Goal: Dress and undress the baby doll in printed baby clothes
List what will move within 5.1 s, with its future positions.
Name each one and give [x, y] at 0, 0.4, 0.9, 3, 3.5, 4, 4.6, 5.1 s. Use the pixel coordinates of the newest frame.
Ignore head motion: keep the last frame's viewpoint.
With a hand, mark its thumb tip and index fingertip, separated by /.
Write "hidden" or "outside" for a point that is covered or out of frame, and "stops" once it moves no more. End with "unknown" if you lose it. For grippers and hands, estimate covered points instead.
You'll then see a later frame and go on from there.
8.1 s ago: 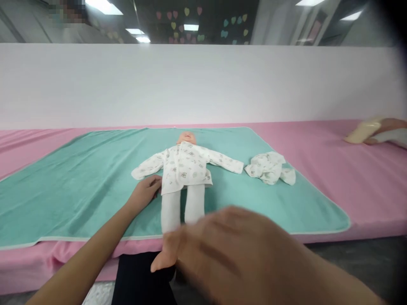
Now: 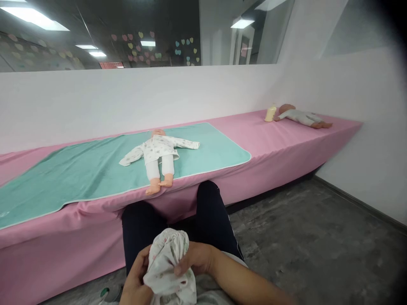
white printed baby pants: [169, 267] [167, 276] [169, 280] hidden hidden [176, 195] [170, 191] [161, 199]
left hand: [170, 266]/[159, 246] [160, 265]/[156, 267] [162, 265]/[160, 260] [171, 208]/[176, 209] [160, 192]/[166, 194] [159, 193]/[162, 194] [156, 198]/[164, 195] [162, 196]/[160, 197]

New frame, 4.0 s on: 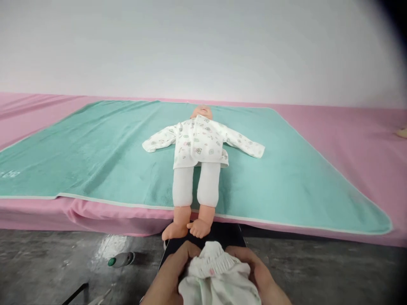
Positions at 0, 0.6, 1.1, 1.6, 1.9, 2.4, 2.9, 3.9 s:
white printed baby pants: [216, 278] [210, 283] outside [191, 295] [186, 292] [179, 293] [185, 291] [197, 271]
left hand: [184, 252]/[188, 247] [177, 271]/[192, 264] [191, 299]/[185, 290] [172, 300]/[186, 278] [166, 282]/[173, 274] [185, 224]/[185, 232] [188, 287]/[187, 260] [179, 282]/[192, 259]

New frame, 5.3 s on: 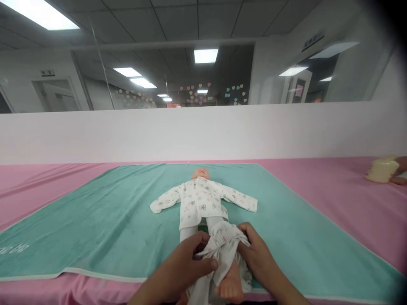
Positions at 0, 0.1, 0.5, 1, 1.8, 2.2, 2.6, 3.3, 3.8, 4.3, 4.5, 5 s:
white printed baby pants: [219, 252] [213, 259] [199, 264] [192, 262] [187, 260] [182, 261] [185, 260] [191, 259] [191, 260] [192, 265] [189, 263] [197, 257]
left hand: [214, 258]/[214, 248] [205, 250]/[204, 245] [184, 221]/[185, 224] [181, 216]/[184, 220] [185, 209]/[183, 220] [176, 211]/[174, 222] [174, 217]/[170, 229] [180, 216]/[190, 215] [184, 215]/[193, 218] [185, 230]/[189, 230] [179, 217]/[189, 219] [180, 214]/[190, 215]
right hand: [235, 239]/[235, 239] [235, 243]/[236, 244] [230, 250]/[228, 247] [182, 237]/[186, 237] [188, 239]/[192, 238] [178, 244]/[185, 252] [186, 241]/[191, 249] [194, 219]/[188, 223] [196, 232]/[187, 229] [195, 234]/[183, 230] [193, 249]/[182, 241] [190, 238]/[182, 236]

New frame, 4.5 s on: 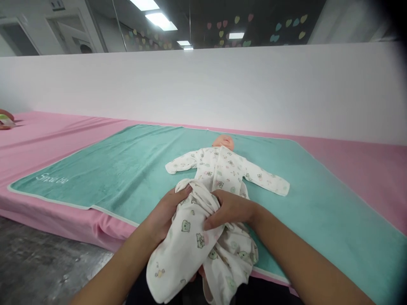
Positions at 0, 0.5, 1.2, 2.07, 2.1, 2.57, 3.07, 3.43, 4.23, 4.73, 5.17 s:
white printed baby pants: [202, 240] [212, 236] [213, 237] [216, 240] [216, 240] [218, 249] [195, 276] [193, 267] [204, 263] [208, 252] [212, 238]
baby doll with white cloth body: [220, 178] [220, 178] [220, 178] [220, 178] [220, 178] [220, 178] [220, 178] [220, 178] [218, 194] [218, 194] [221, 177]
left hand: [194, 187]/[206, 191] [196, 184]/[207, 186] [194, 191]/[204, 189] [207, 239]/[206, 205] [204, 236]/[203, 199] [186, 223]/[199, 204] [169, 260]/[171, 254] [163, 246]/[170, 240] [180, 264]/[180, 238] [180, 236]/[178, 221] [184, 203]/[189, 207]
right hand: [209, 227]/[196, 213] [207, 214]/[196, 208] [212, 231]/[195, 213] [213, 223]/[204, 222] [212, 224]/[206, 225] [208, 247]/[203, 236] [187, 268]/[191, 250] [183, 253]/[194, 243] [200, 261]/[185, 233] [213, 252]/[189, 224] [229, 184]/[210, 192]

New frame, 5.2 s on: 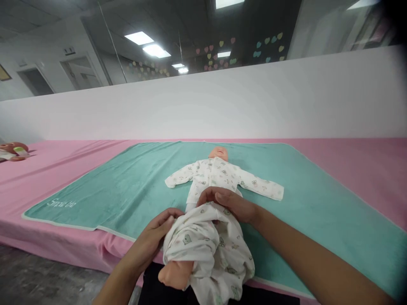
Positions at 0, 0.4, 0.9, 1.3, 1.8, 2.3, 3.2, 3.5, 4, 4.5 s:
white printed baby pants: [210, 250] [211, 243] [211, 243] [211, 243] [216, 252] [213, 232] [212, 216] [213, 218] [211, 217] [216, 208]
white printed baby shirt: [216, 175] [213, 173] [215, 165] [215, 165] [224, 163] stops
left hand: [178, 216]/[184, 219] [196, 201]/[199, 196] [178, 173]/[180, 170] [192, 194]/[193, 195] [199, 238]/[193, 233] [199, 192]/[198, 189] [208, 172]/[203, 175] [204, 172]/[202, 172] [203, 170]/[203, 169] [207, 161]/[206, 163]
right hand: [214, 196]/[201, 204] [213, 195]/[212, 198] [223, 184]/[217, 181] [222, 182]/[219, 183] [208, 207]/[214, 210] [216, 204]/[230, 204] [227, 168]/[225, 170] [228, 175]/[228, 176] [222, 172]/[224, 161] [226, 161]/[226, 164]

